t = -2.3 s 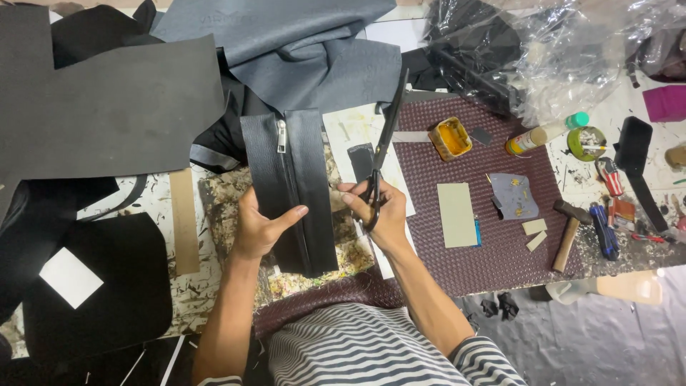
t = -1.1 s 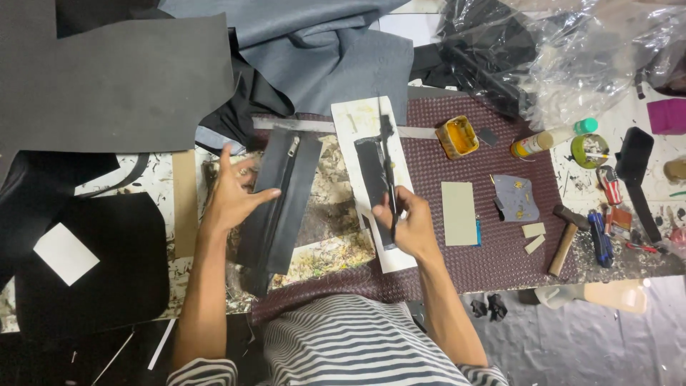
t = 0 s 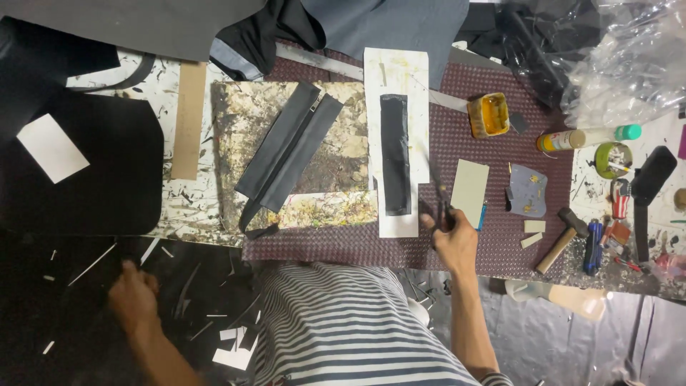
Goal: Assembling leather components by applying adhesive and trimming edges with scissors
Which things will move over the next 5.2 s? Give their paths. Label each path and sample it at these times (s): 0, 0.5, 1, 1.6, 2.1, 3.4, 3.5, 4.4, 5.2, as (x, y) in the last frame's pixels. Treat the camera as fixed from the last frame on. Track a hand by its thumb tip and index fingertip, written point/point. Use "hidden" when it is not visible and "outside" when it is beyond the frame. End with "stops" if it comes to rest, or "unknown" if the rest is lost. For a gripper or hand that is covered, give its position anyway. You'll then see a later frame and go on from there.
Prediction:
black leather zipper panel: (288, 149) (288, 149) (288, 149) (288, 149) (288, 150) (321, 165) (325, 168) (336, 183) (344, 180)
black-handled scissors: (438, 195) (457, 210) stops
left hand: (123, 262)/(153, 286) (189, 279)/(187, 276) (181, 234)/(199, 254) (242, 229)/(233, 225) (251, 213)/(237, 200) (333, 209)/(336, 191) (322, 199)/(330, 182) (355, 198)/(345, 193) (352, 205)/(334, 184)
right hand: (425, 217)/(440, 219) (437, 237)/(452, 240) (426, 239)/(452, 239) (424, 240)/(452, 239) (426, 239)/(458, 235) (356, 176)/(361, 188) (357, 181)/(361, 190) (367, 202)/(362, 193) (360, 206)/(362, 200)

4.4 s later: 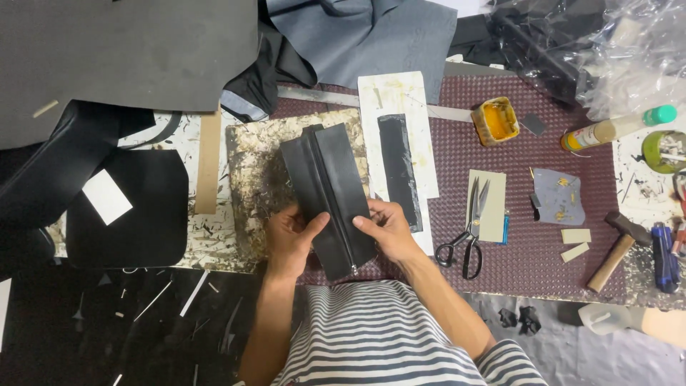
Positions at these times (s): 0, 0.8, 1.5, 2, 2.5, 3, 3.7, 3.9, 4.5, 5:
black leather zipper panel: (328, 202) (335, 199) (353, 197) (365, 200) (340, 184) (313, 170) (311, 167) (308, 166) (280, 167) (285, 196)
left hand: (331, 211)/(324, 208) (334, 219)/(318, 201) (347, 215)/(338, 198) (349, 218)/(348, 202) (298, 197)/(295, 161) (269, 209)/(250, 200) (306, 202)/(289, 175) (335, 194)/(312, 154) (284, 173)/(281, 164) (275, 200)/(268, 202)
right hand: (350, 216)/(346, 208) (340, 220)/(343, 213) (357, 187)/(360, 183) (379, 176)/(382, 171) (367, 190)/(371, 187) (375, 174)/(380, 168) (378, 146)/(387, 147) (362, 151)/(372, 147) (308, 124)/(309, 64) (360, 203)/(362, 171)

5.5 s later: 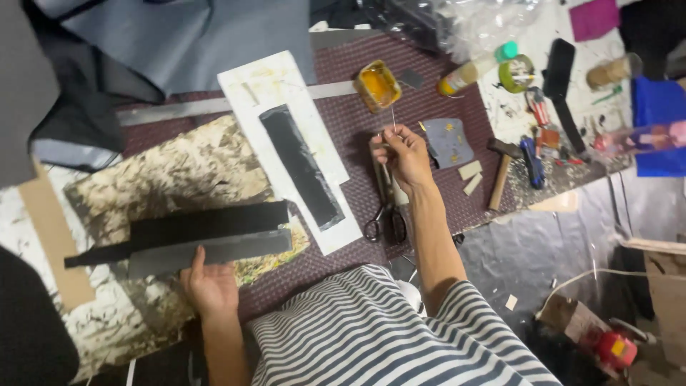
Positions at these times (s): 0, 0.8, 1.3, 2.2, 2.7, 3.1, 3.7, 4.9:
black leather zipper panel: (209, 238) (199, 236) (206, 227) (208, 230) (213, 225) (123, 246) (57, 286) (57, 286)
black leather strip with glued edges: (301, 167) (301, 167) (301, 167) (301, 167) (302, 170) (305, 171) (296, 168) (252, 248)
left hand: (200, 250)/(197, 254) (206, 249)/(202, 264) (216, 237)/(206, 236) (193, 253)/(153, 231) (195, 245)/(168, 230) (100, 287)/(71, 287) (93, 298)/(62, 298) (148, 294)/(196, 238)
right hand: (387, 130)/(384, 132) (511, 133)/(522, 133) (398, 179)/(399, 173) (333, 222)/(346, 201) (331, 223)/(341, 208) (331, 221)/(343, 199) (325, 214)/(326, 209) (293, 254)/(290, 248)

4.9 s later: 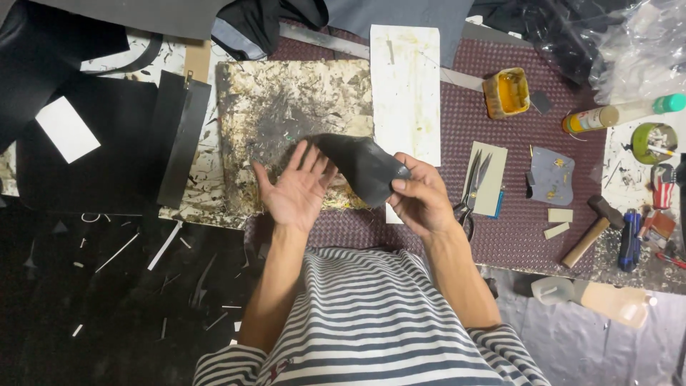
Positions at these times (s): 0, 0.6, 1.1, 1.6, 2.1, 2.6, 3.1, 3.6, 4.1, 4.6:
black leather strip with glued edges: (360, 163) (320, 178) (325, 181) (333, 185) (326, 188) (286, 184) (280, 182) (315, 156) stops
left hand: (254, 165)/(304, 143) (292, 128)/(258, 116) (299, 139)/(266, 112) (284, 166)/(256, 143) (273, 184)/(247, 158) (235, 208)/(215, 196) (339, 158)/(352, 132) (345, 117)/(355, 99) (349, 109)/(353, 105) (348, 109)/(351, 111)
right hand: (395, 182)/(394, 177) (342, 227)/(342, 225) (355, 224)/(362, 221) (386, 222)/(388, 208) (396, 205)/(394, 193) (350, 174)/(350, 160) (351, 161)/(352, 143) (358, 113)/(360, 106) (359, 126)/(360, 120) (365, 127)/(365, 121)

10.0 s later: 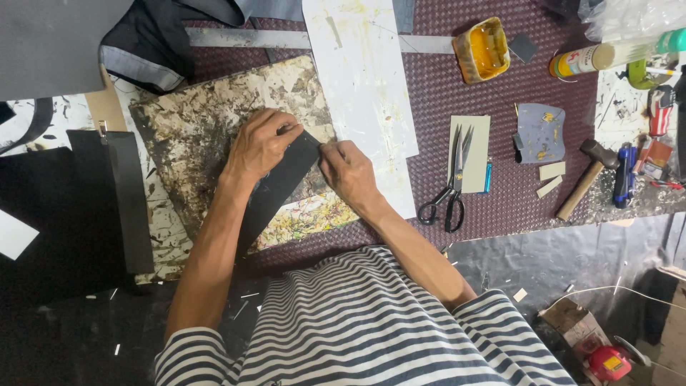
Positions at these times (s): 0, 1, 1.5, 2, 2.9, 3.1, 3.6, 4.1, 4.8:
right hand: (323, 156)/(322, 152) (324, 156)/(323, 150) (323, 156)/(322, 150) (332, 164)/(325, 153) (320, 147)/(329, 146) (318, 143)/(328, 144) (313, 143)/(319, 122) (316, 145)/(320, 144) (315, 145)/(320, 142)

